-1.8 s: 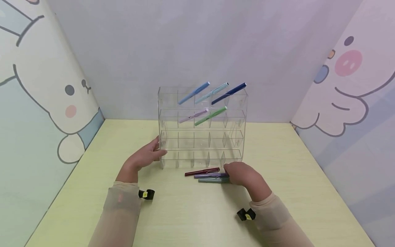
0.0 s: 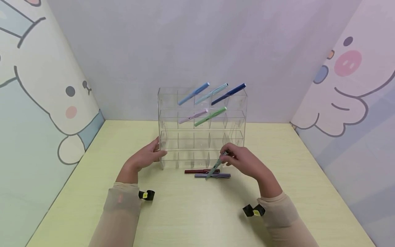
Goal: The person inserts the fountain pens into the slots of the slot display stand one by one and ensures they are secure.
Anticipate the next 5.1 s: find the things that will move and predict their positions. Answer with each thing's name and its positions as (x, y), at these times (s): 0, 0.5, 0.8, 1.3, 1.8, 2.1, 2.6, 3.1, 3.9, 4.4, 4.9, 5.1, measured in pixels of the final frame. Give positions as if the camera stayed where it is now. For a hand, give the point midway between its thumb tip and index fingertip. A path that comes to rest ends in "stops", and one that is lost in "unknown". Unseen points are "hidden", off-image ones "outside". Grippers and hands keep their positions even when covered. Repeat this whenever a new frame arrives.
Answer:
gray-green fountain pen: (217, 165) (223, 154) (229, 143) (240, 132) (246, 119) (248, 111) (245, 107) (233, 113) (226, 117) stops
right hand: (222, 159) (234, 143) (242, 134) (257, 123) (265, 111) (268, 102) (262, 96) (251, 102) (242, 107) (244, 106) (258, 109) (261, 114)

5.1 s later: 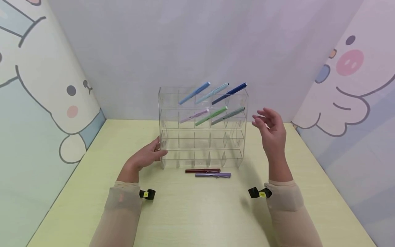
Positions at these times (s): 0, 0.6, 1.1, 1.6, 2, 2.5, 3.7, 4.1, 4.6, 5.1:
purple fountain pen: (213, 175) (213, 175) (213, 175) (213, 175) (213, 175) (213, 176) (214, 167) (217, 152) (219, 137) (215, 130)
right hand: (262, 114) (252, 127) (226, 152) (217, 168) (221, 178) (226, 178) (221, 161) (224, 143) (233, 129) (229, 123)

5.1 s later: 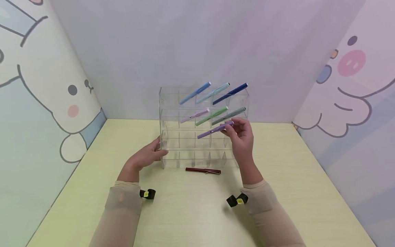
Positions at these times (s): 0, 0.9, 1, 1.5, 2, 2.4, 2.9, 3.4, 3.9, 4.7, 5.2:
purple fountain pen: (216, 130) (204, 132) (203, 133) (198, 135) (195, 137) stops
right hand: (230, 123) (215, 125) (214, 126) (208, 129) (205, 131) (205, 132) (207, 130) (229, 128) (227, 145) (212, 173) (215, 177)

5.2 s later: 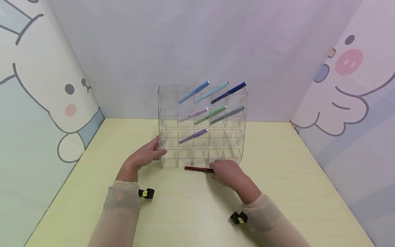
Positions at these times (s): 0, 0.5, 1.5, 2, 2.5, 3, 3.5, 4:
dark red fountain pen: (202, 169) (202, 172) (212, 162) (224, 149) (230, 132) (226, 132) (216, 134) (212, 135)
right hand: (214, 176) (216, 176) (218, 161) (231, 139) (245, 125) (240, 127) (230, 131) (225, 133)

